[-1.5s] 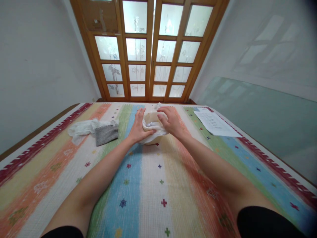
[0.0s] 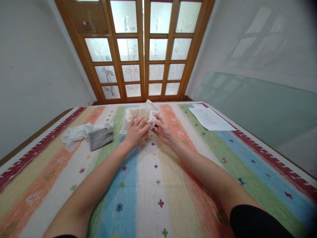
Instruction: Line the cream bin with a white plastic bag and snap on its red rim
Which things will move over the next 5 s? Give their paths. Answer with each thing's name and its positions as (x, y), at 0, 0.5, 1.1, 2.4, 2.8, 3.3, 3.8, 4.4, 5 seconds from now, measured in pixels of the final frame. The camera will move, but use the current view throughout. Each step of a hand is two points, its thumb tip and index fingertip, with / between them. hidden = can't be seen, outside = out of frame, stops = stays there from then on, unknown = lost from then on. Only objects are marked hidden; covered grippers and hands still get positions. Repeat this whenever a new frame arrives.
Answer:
white plastic bag: (141, 118) (140, 117) (137, 116) (140, 121) (144, 120) (144, 121) (142, 121) (139, 121) (139, 125)
red bin rim: (155, 130) (155, 130) (155, 130) (155, 130) (159, 123) (163, 124) (166, 124) (165, 112) (129, 110)
right hand: (155, 122)/(156, 116) (155, 123)/(158, 120) (147, 103)/(144, 104) (156, 114)/(154, 115) (162, 134)/(161, 131) (170, 131)/(167, 132) (167, 133)/(169, 124) (166, 120)/(170, 109) (141, 122)/(137, 106)

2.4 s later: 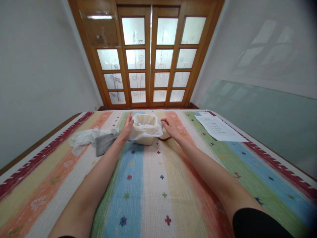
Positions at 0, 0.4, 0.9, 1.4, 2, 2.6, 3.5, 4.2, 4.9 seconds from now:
red bin rim: (165, 135) (168, 133) (171, 134) (175, 134) (175, 122) (142, 121) (143, 123) (145, 123) (146, 122)
right hand: (163, 122)/(160, 122) (168, 142)/(167, 140) (177, 140)/(173, 141) (173, 142)/(175, 133) (173, 128)/(177, 117) (148, 130)/(144, 114) (148, 131)/(147, 115) (149, 129)/(153, 123) (149, 127)/(151, 123)

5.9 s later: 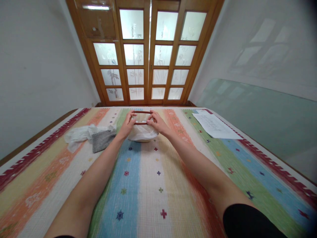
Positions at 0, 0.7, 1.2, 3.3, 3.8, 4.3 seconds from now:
left hand: (134, 120)/(136, 117) (134, 121)/(135, 119) (134, 121)/(135, 118) (142, 130)/(136, 117) (144, 134)/(138, 120) (142, 128)/(133, 118)
right hand: (146, 121)/(148, 121) (147, 120)/(149, 120) (151, 116)/(148, 113) (151, 124)/(152, 123) (154, 114)/(153, 114) (158, 117)/(158, 119)

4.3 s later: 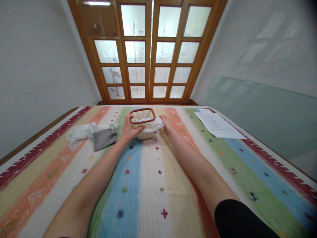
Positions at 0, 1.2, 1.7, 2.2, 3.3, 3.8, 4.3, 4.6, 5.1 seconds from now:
white plastic bag: (149, 126) (145, 127) (146, 137) (143, 136) (144, 137) (146, 134) (145, 132) (143, 131) (145, 129)
left hand: (143, 127)/(135, 117) (144, 123)/(143, 122) (155, 129)/(154, 127) (128, 118)/(127, 119) (126, 116)/(127, 117) (127, 117)/(127, 116) (148, 133)/(137, 109) (145, 132)/(129, 110) (140, 136)/(135, 115)

